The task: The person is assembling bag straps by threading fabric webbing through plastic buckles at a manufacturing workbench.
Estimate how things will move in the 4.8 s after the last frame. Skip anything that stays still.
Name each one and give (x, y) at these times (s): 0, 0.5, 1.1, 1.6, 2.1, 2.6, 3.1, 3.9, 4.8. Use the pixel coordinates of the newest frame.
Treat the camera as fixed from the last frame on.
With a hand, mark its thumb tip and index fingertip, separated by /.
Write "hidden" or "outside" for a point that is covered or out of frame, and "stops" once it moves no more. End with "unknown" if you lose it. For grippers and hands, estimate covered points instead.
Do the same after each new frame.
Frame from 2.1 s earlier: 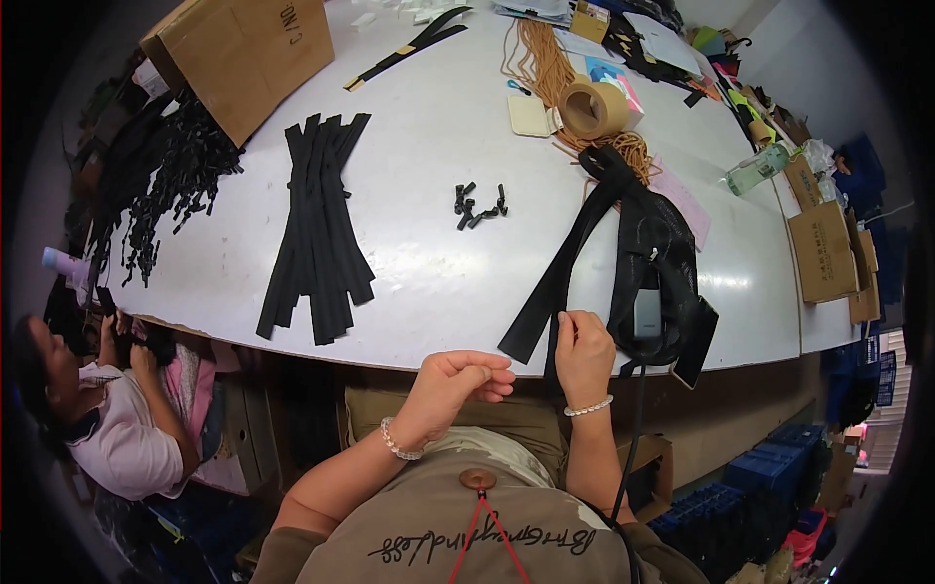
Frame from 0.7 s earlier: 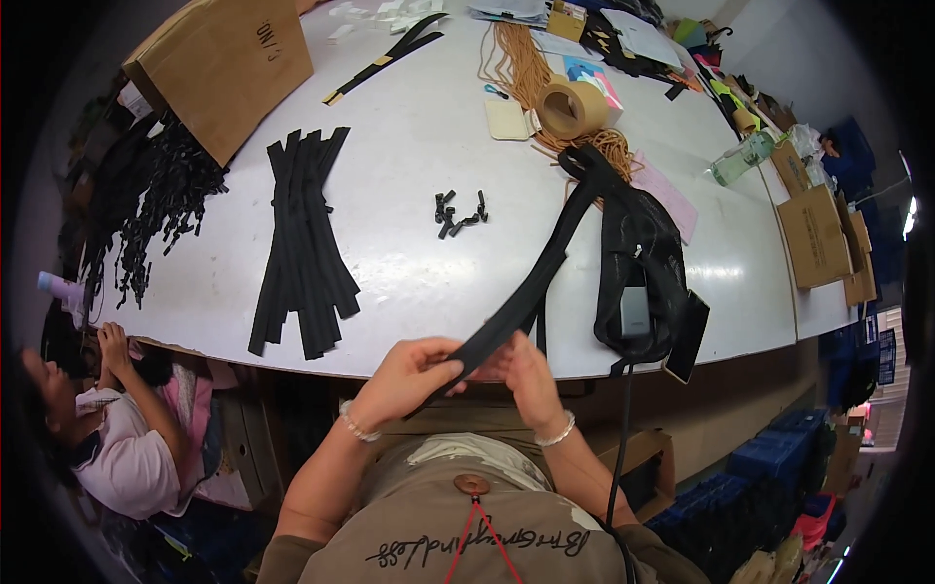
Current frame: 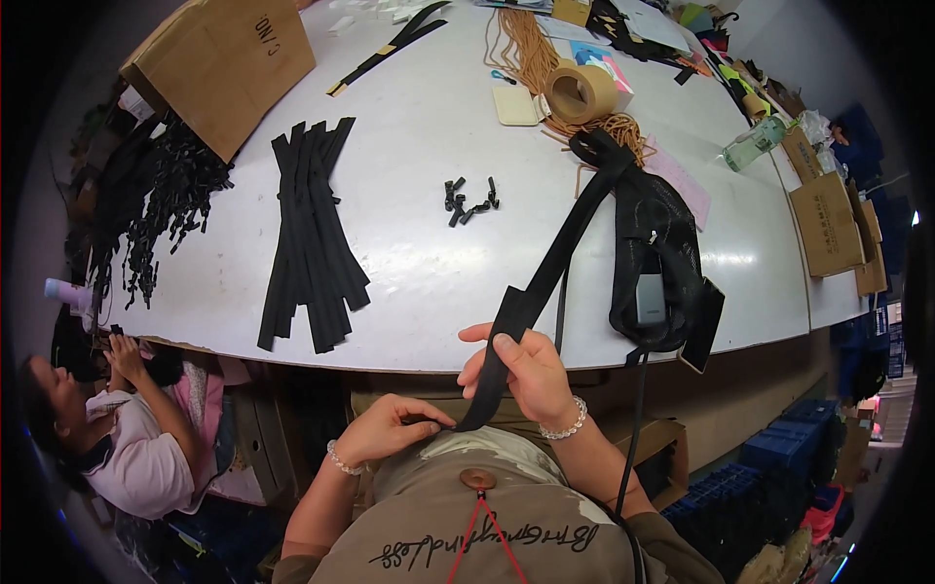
black fabric strap: (486, 397) (484, 401) (483, 406) (455, 379) (431, 322) (487, 302) (476, 323) (469, 401) (467, 410)
left hand: (439, 432)/(449, 425) (443, 436)/(457, 430) (437, 425)/(456, 414) (414, 316)/(415, 326) (340, 283)/(350, 283) (420, 311)/(431, 303) (419, 306)/(429, 304) (462, 354)/(463, 353) (416, 341)/(448, 361)
right hand: (505, 334)/(468, 338) (498, 340)/(463, 347) (495, 341)/(464, 352) (454, 398)/(445, 413) (481, 368)/(459, 340) (481, 354)/(474, 307) (469, 366)/(455, 323) (489, 334)/(486, 345) (511, 353)/(493, 359)

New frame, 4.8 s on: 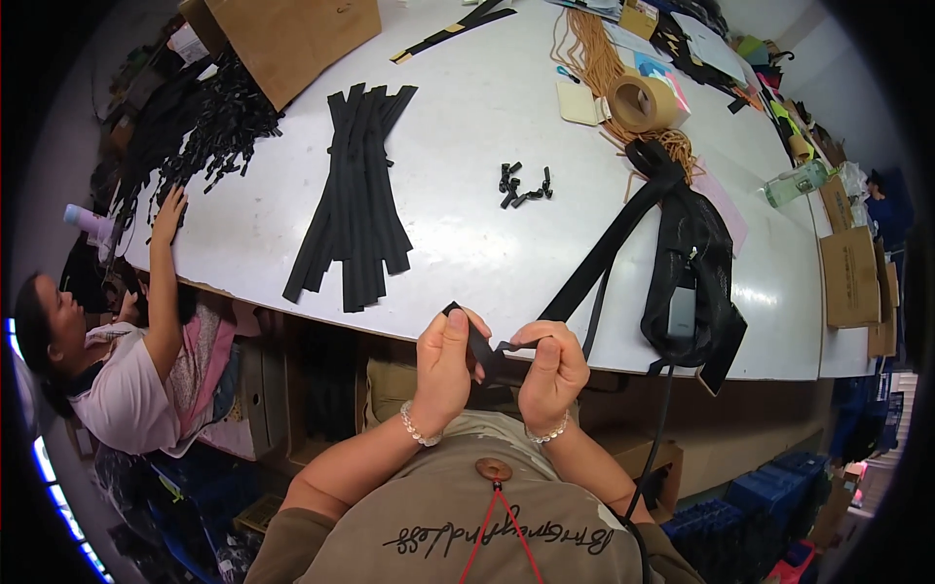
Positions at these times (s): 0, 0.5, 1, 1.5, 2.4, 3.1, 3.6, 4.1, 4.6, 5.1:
black fabric strap: (494, 391) (497, 384) (512, 363) (522, 366) (514, 389) (502, 396) (501, 399) (497, 403) stops
small black plastic buckle: hidden hidden hidden hidden (516, 296) (504, 316) (505, 329) (506, 333) stops
left hand: (457, 312)/(484, 339) (499, 298)/(509, 316) (522, 176)/(521, 159) (545, 189)/(540, 186) (509, 294)/(523, 283) (495, 316)/(509, 303) (494, 331)/(508, 317) (496, 335)/(508, 323) stops
right hand: (552, 339)/(531, 343) (504, 334)/(510, 323) (550, 312)/(553, 294) (552, 317)/(551, 300) (546, 334)/(541, 329) (530, 343)/(526, 336) (517, 351)/(513, 354) (517, 353)/(509, 362) (520, 357)/(515, 367) (522, 354)/(516, 367)

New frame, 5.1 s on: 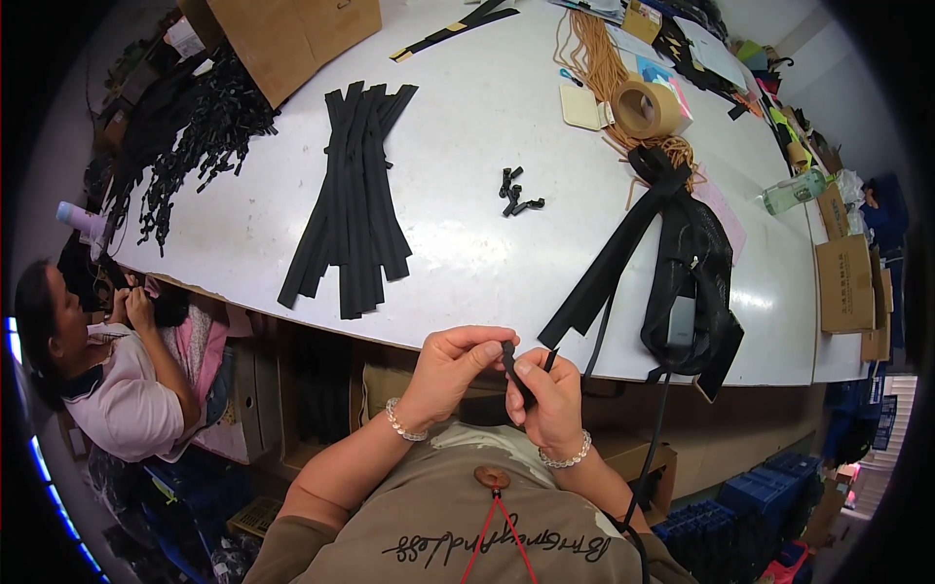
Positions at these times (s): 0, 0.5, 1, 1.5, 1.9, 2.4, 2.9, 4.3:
small black plastic buckle: (508, 347) (508, 348) (510, 351) (515, 351) (510, 351) (512, 359) (512, 367) (510, 368)
left hand: (497, 347)/(511, 337) (498, 351)/(511, 339) (498, 350)/(509, 339) (500, 355)/(511, 345) (498, 356)/(508, 345) (499, 364)/(511, 353) stops

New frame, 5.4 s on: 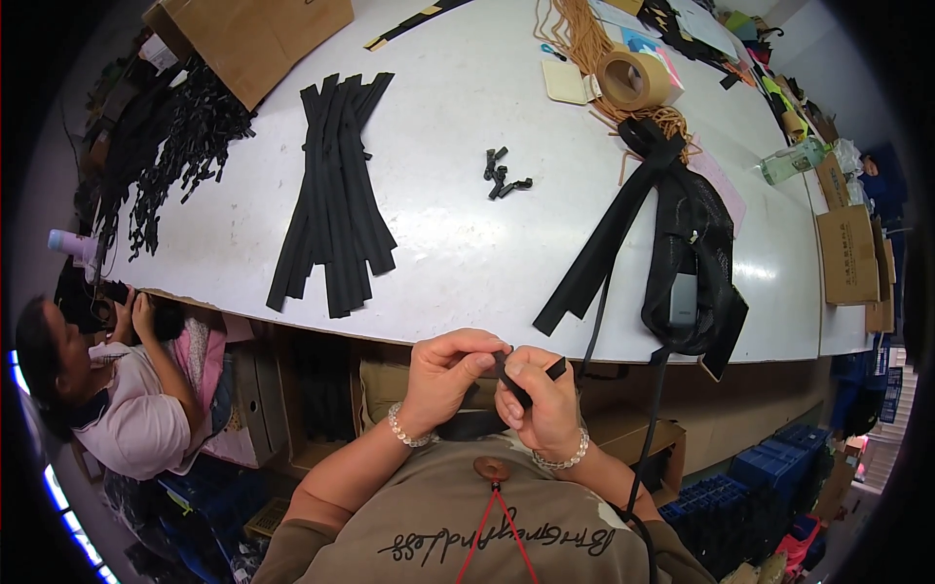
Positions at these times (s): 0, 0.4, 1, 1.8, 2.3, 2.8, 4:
black fabric strap: (475, 423) (474, 424) (476, 420) (480, 431) (477, 434) (475, 438) (467, 449)

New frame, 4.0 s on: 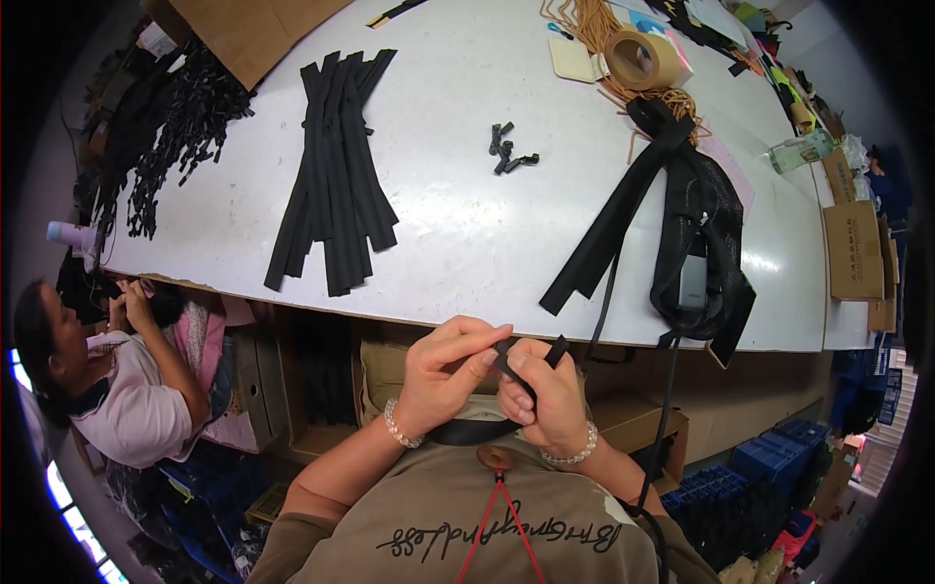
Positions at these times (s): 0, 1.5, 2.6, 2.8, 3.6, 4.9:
black fabric strap: (470, 432) (459, 425) (450, 435) stops
small black plastic buckle: (504, 345) (486, 322) (497, 350) (497, 350) (495, 349) (498, 370)
left hand: (495, 355)/(507, 331) (476, 320)/(494, 315) (487, 343)/(505, 348) (486, 342)/(506, 348) (481, 344)/(503, 345) (485, 360)/(495, 363)
right hand: (517, 356)/(513, 377) (526, 345)/(511, 363) (509, 367)/(522, 393) (509, 370)/(513, 391) (517, 356)/(506, 379) (508, 375)/(517, 397)

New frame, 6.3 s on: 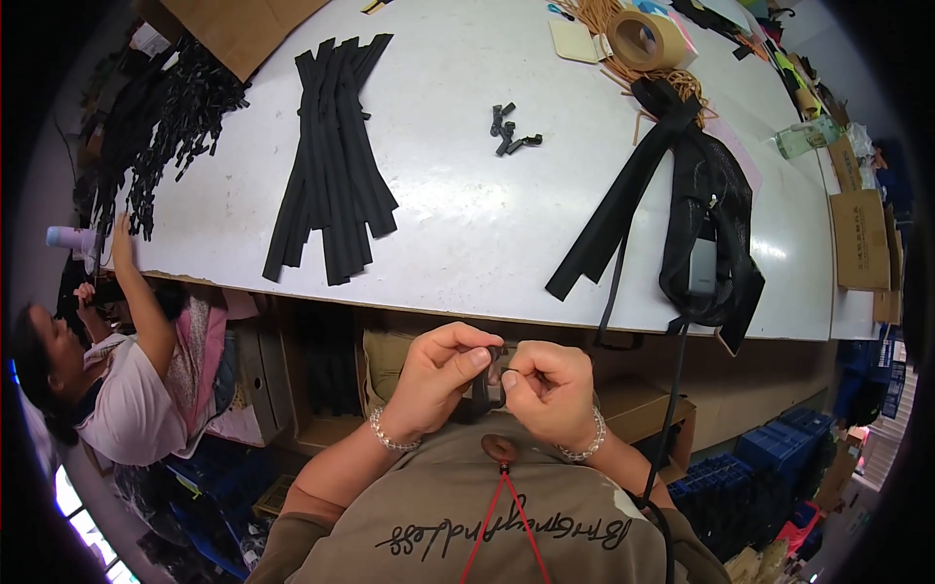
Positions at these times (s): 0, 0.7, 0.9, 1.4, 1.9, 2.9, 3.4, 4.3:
black fabric strap: (467, 412) (469, 412) (467, 411) (463, 399) (491, 371) (461, 359) (477, 362) (471, 376)
small black plastic buckle: (498, 352) (499, 371) (497, 372) (490, 350) (498, 339) (521, 301) (519, 309) (503, 324)
left hand: (485, 357)/(496, 343) (488, 372)/(499, 365) (486, 373)/(497, 367) (478, 360)/(488, 345) (496, 361)/(487, 332) outside (496, 411)/(509, 369) (491, 324)/(508, 309)
right hand: (508, 376)/(522, 387) (506, 380)/(524, 391) (507, 383)/(523, 393) (504, 361)/(508, 368) (506, 359)/(504, 353) (540, 331)/(530, 331) (535, 345)/(527, 339) (520, 332)/(520, 354)

